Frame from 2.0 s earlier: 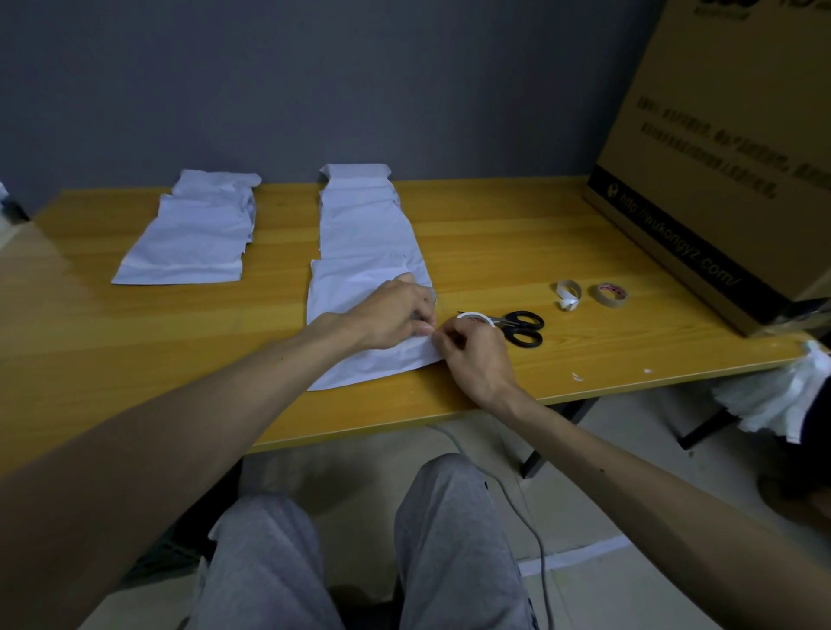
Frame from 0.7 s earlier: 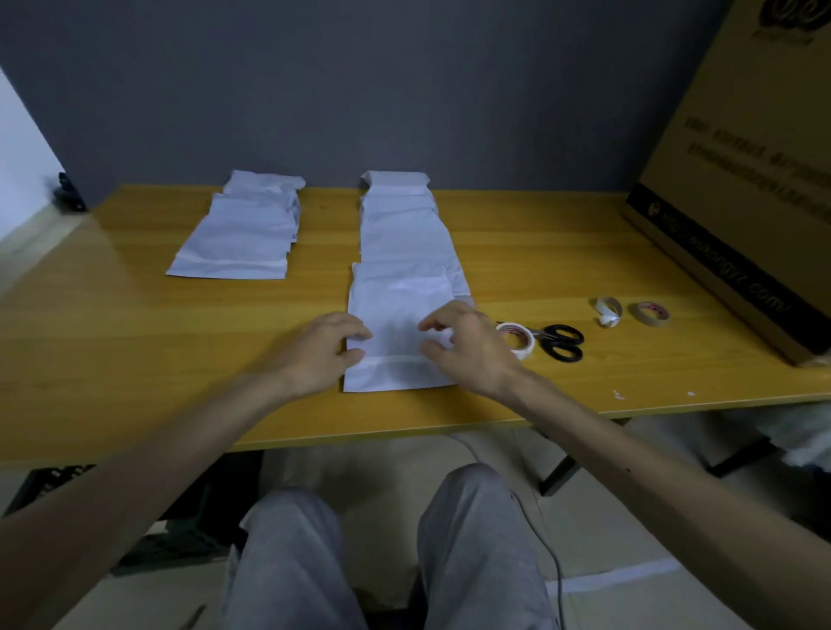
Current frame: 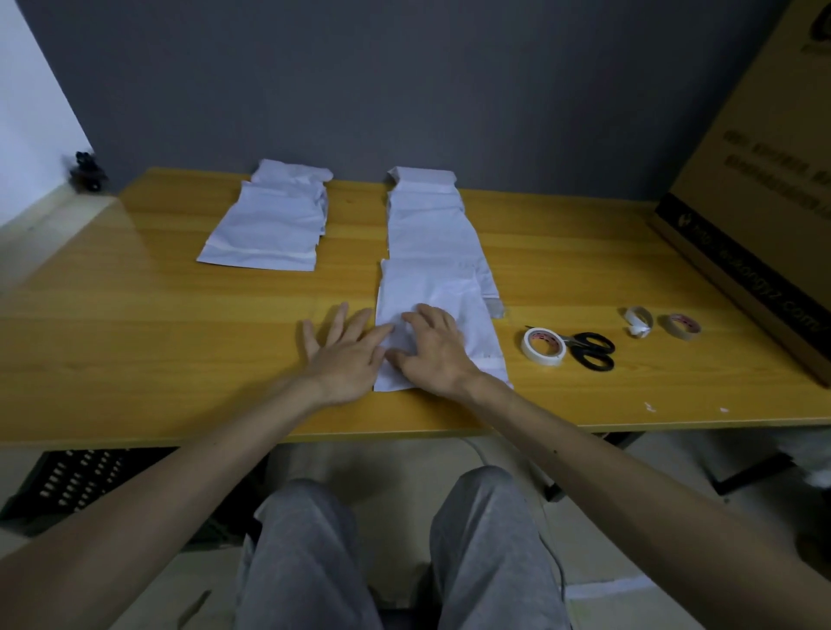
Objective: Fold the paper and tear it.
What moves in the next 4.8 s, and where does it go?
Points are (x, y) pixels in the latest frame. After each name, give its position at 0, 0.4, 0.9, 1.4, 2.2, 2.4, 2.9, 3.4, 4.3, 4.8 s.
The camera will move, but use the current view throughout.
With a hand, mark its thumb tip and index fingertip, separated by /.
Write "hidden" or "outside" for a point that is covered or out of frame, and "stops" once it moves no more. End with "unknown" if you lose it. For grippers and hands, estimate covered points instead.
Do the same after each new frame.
left hand: (383, 343)/(391, 322) (381, 345)/(390, 319) (379, 346)/(390, 320) (376, 346)/(389, 319) (375, 350)/(385, 324) (379, 344)/(404, 313) (419, 357)/(421, 326) (417, 355)/(422, 324) (411, 359)/(418, 327) (406, 361)/(413, 330)
right hand: (387, 346)/(405, 308) (387, 347)/(407, 309) (388, 349)/(413, 296) (403, 354)/(455, 298) (430, 360)/(457, 296) (426, 362)/(444, 315) (429, 361)/(448, 316) (443, 360)/(464, 311) (478, 369)/(478, 318) (489, 373)/(485, 313)

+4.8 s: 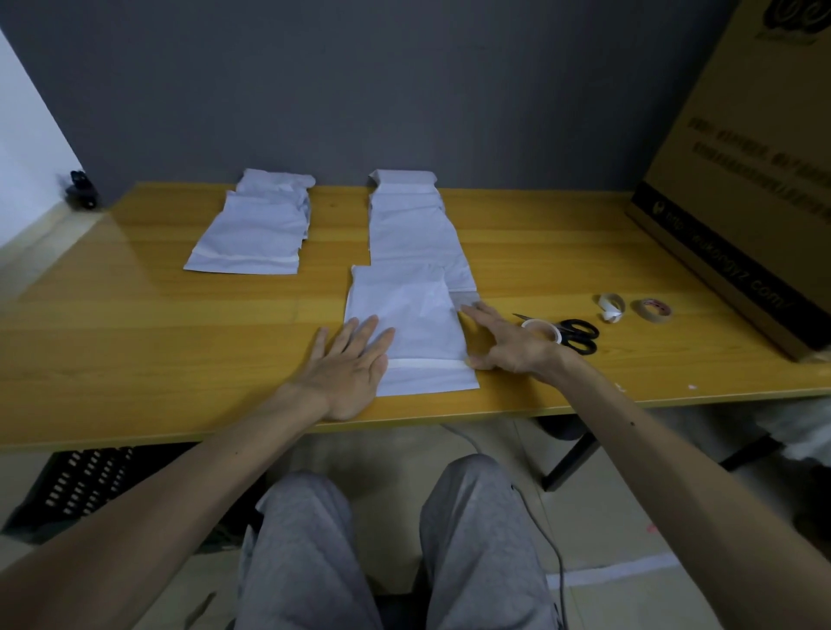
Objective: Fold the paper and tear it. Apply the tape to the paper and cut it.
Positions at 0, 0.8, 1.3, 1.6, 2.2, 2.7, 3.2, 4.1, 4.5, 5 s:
folded white paper sheet: (406, 327) (379, 344) (379, 346) (376, 364) (295, 386) (233, 310) (248, 257) stops
folded white paper sheet: (415, 242) (415, 242) (415, 242) (415, 242) (415, 242) (415, 242) (415, 242) (417, 251) (420, 260) (421, 279)
left hand: (383, 354)/(391, 325) (351, 338)/(345, 308) (329, 296)/(312, 298) (315, 313)/(310, 312) (239, 351)/(239, 328) (188, 245)/(188, 241) (215, 221)/(218, 218) (403, 292)/(399, 276) (403, 311)/(405, 296) (416, 340)/(410, 318)
right hand: (466, 362)/(461, 305) (429, 298)/(426, 301) (411, 297)/(412, 289) (408, 311)/(398, 316) (312, 325)/(315, 324) (276, 244)/(275, 245) (287, 216)/(284, 217) (428, 292)/(432, 300) (431, 312)/(429, 304) (443, 334)/(446, 340)

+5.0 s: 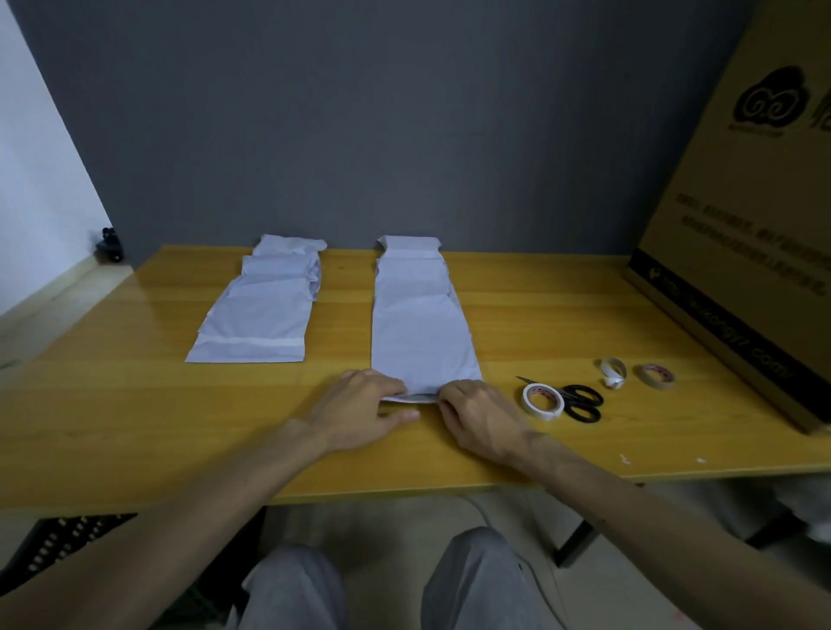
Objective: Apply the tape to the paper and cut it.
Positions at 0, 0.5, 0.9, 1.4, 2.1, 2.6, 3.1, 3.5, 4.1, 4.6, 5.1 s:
folded white paper sheet: (422, 346) (424, 381) (422, 381) (423, 387) (403, 383) (416, 389) (413, 395) stops
left hand: (416, 407)/(411, 384) (391, 432)/(396, 430) (387, 418)/(395, 406) (406, 428)/(417, 402) (405, 423)/(412, 387) (409, 427)/(410, 387) (387, 440)/(386, 398) (390, 452)/(389, 407) (355, 456)/(358, 410) (388, 451)/(391, 407) (385, 449)/(390, 408)
right hand: (443, 400)/(446, 406) (447, 441)/(442, 434) (455, 422)/(451, 406) (454, 433)/(449, 414) (426, 421)/(414, 385) (425, 429)/(418, 389) (399, 446)/(395, 403) (398, 449)/(392, 405) (396, 453)/(394, 401) (395, 456)/(396, 400) (436, 454)/(435, 398)

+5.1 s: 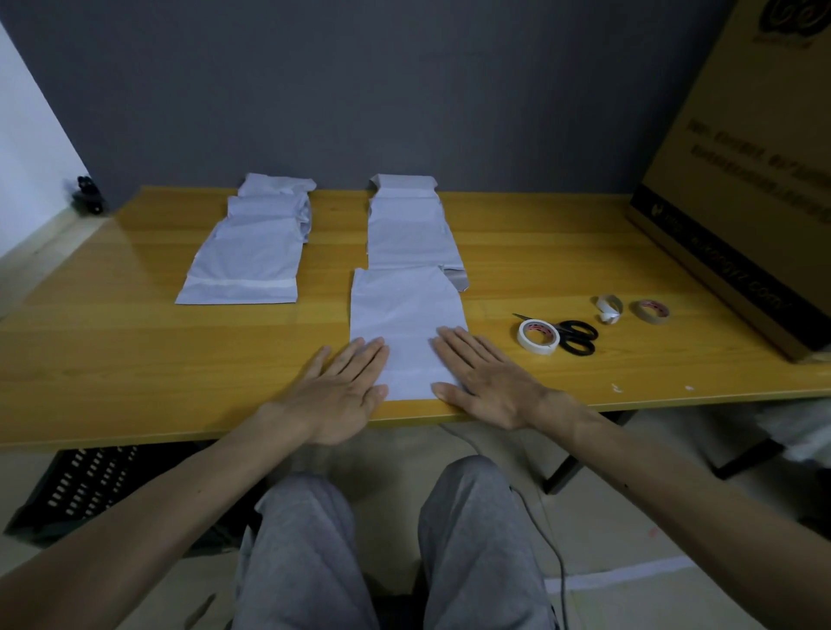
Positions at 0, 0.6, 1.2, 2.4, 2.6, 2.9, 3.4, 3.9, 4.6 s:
white tape roll: (538, 335) (538, 335) (538, 335) (538, 335) (538, 335) (525, 338) (502, 344) (426, 355) (406, 331)
left hand: (384, 382)/(387, 344) (384, 384)/(388, 344) (386, 384)/(388, 345) (394, 384)/(393, 343) (395, 384)/(394, 341) (396, 381)/(395, 341) (406, 339)/(408, 326) (418, 355)/(422, 329) (393, 335)/(380, 313)
right hand: (434, 386)/(432, 333) (476, 384)/(468, 339) (426, 369)/(417, 333) (412, 377)/(407, 333) (421, 378)/(416, 332) (513, 332)/(511, 315) (491, 336)/(495, 333) (414, 339)/(427, 324) (411, 340)/(404, 328)

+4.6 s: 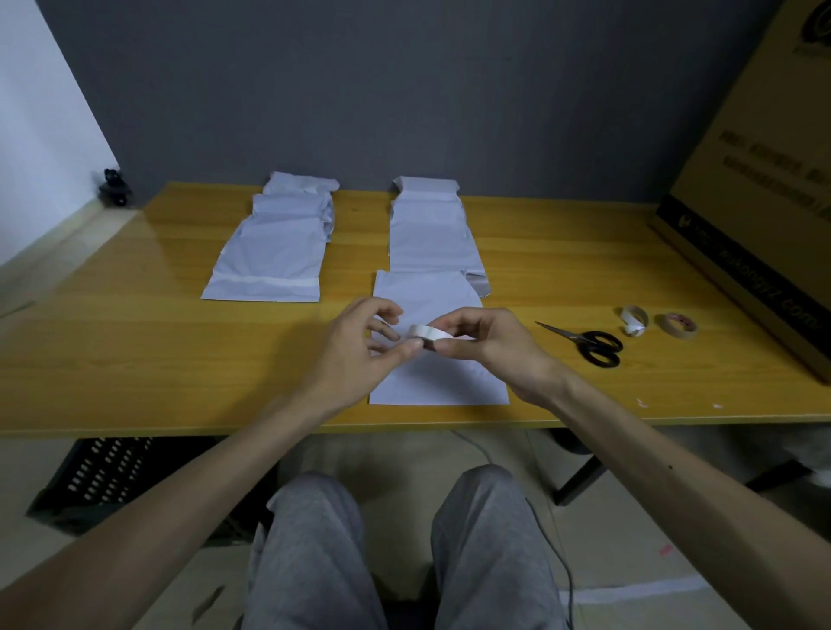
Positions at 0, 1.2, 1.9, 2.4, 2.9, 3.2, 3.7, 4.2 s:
white tape roll: (431, 336) (437, 336) (422, 324) (413, 330) (411, 339) (409, 341) (402, 354) (400, 358)
left hand: (418, 339)/(406, 317) (408, 326)/(405, 336) (375, 323)/(375, 337) (366, 321)/(374, 359) (388, 352)/(380, 361) (385, 356)/(379, 363) (380, 356)/(368, 370) (378, 362)/(364, 375)
right hand: (435, 345)/(428, 332) (444, 337)/(432, 326) (428, 330)/(437, 312) (415, 341)/(435, 319) (414, 351)/(432, 331) (410, 354)/(428, 332) (409, 354)/(409, 339) (404, 350)/(400, 339)

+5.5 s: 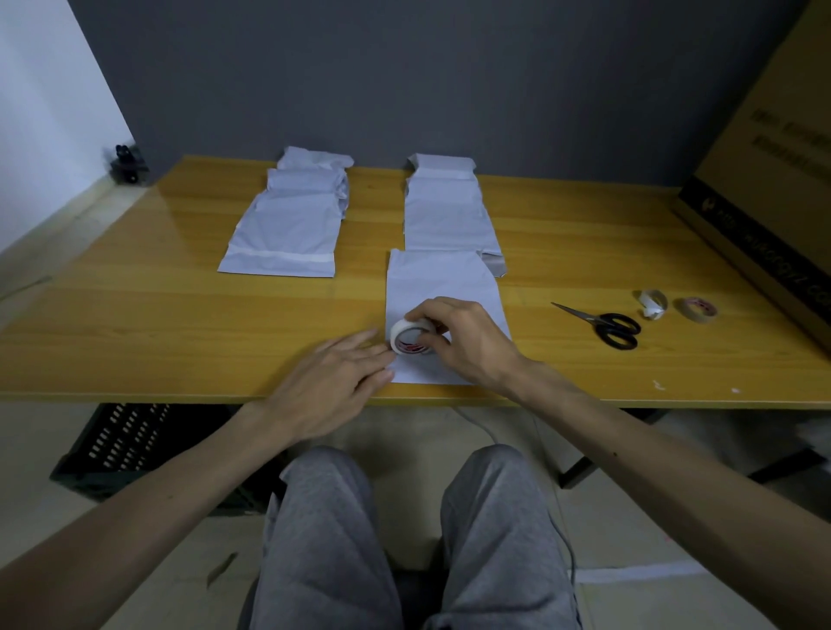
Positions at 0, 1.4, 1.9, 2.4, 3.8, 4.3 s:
white tape roll: (413, 335) (432, 334) (466, 339) (465, 340) (452, 339) (450, 341)
left hand: (392, 372)/(400, 350) (395, 358)/(400, 343) (394, 356)/(397, 345) (406, 356)/(397, 357) (396, 366)/(433, 329) (442, 374)/(438, 337)
right hand: (418, 333)/(410, 317) (446, 329)/(429, 321) (484, 333)/(452, 329) (479, 329)/(445, 327) (463, 331)/(439, 311) (459, 339)/(444, 318)

